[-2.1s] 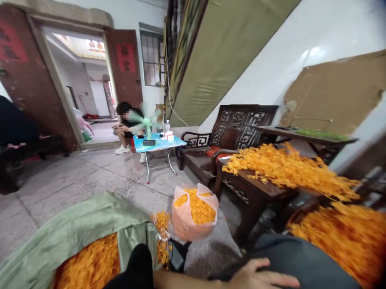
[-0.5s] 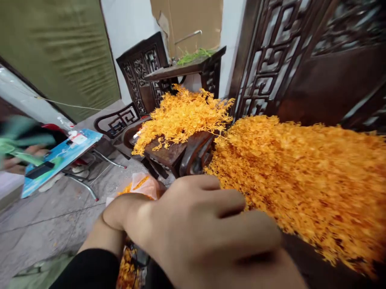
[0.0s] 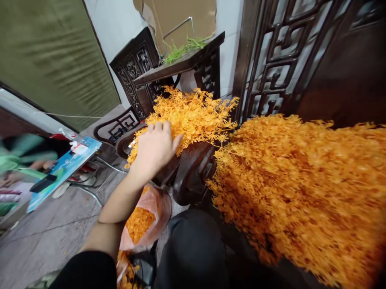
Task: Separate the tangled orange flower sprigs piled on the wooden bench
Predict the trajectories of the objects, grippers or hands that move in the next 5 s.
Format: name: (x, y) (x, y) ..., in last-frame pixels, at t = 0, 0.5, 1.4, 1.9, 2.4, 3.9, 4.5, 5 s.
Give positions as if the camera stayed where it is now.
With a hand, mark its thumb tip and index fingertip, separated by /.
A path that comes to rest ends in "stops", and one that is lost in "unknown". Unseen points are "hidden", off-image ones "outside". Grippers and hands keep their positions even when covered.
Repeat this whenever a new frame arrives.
bunch of orange flower sprigs: hidden (172, 98) (73, 29) outside hidden (328, 202) outside hidden
left hand: (181, 136)/(175, 129) (162, 103)/(165, 89) unknown

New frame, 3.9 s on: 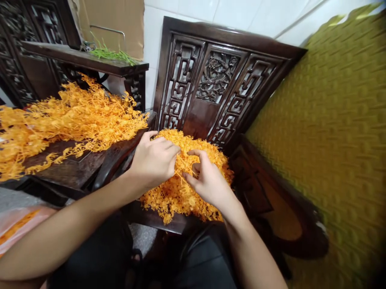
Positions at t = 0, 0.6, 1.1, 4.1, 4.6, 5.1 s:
bunch of orange flower sprigs: (183, 166) (193, 167) (199, 168) (187, 170) (183, 170) (155, 157)
left hand: (175, 154)/(180, 154) (185, 164)/(184, 154) (190, 158)/(195, 157) unknown
right hand: (187, 173)/(188, 154) (187, 154)/(184, 154) (194, 162)/(192, 168) (176, 171)/(177, 162) (170, 174)/(169, 164) (174, 161)/(177, 148)

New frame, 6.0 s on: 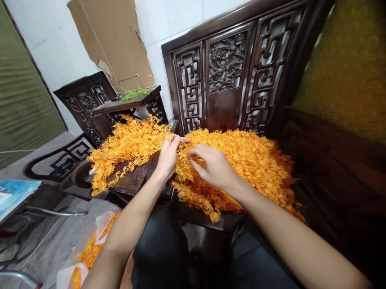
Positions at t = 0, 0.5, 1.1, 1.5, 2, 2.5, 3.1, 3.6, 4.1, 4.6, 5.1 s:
bunch of orange flower sprigs: (183, 161) (181, 164) (186, 164) (186, 169) (177, 165) (184, 171) (185, 179) (191, 178) (182, 177) stops
left hand: (180, 134)/(182, 137) (162, 122)/(167, 139) (169, 123)/(172, 142) (174, 125)/(175, 143) (159, 122)/(164, 141) (165, 123)/(173, 143) (156, 127)/(164, 150) (162, 126)/(168, 149) (153, 129)/(159, 151) (153, 129)/(157, 151) (158, 129)/(166, 148)
right hand: (192, 160)/(185, 158) (186, 169)/(185, 174) (213, 150)/(211, 140) (188, 168)/(185, 163) (205, 151)/(198, 152) (186, 163)/(187, 160) (224, 131)/(228, 134) (209, 130)/(211, 139) unknown

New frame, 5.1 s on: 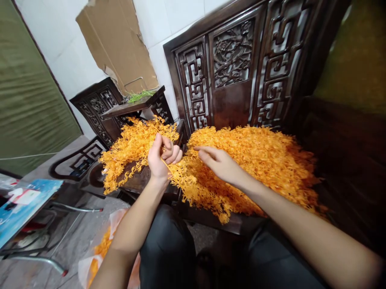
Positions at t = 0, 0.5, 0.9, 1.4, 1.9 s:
bunch of orange flower sprigs: (183, 178) (179, 180) (173, 178) (182, 187) (183, 181)
left hand: (159, 131)/(168, 149) (152, 134)/(157, 153) (137, 136)/(144, 156) (147, 137)/(155, 159) (153, 134)/(162, 156)
right hand: (197, 154)/(192, 153) (201, 156)/(205, 157) (218, 153)/(216, 153) (189, 172)/(186, 166) (222, 143)/(227, 139)

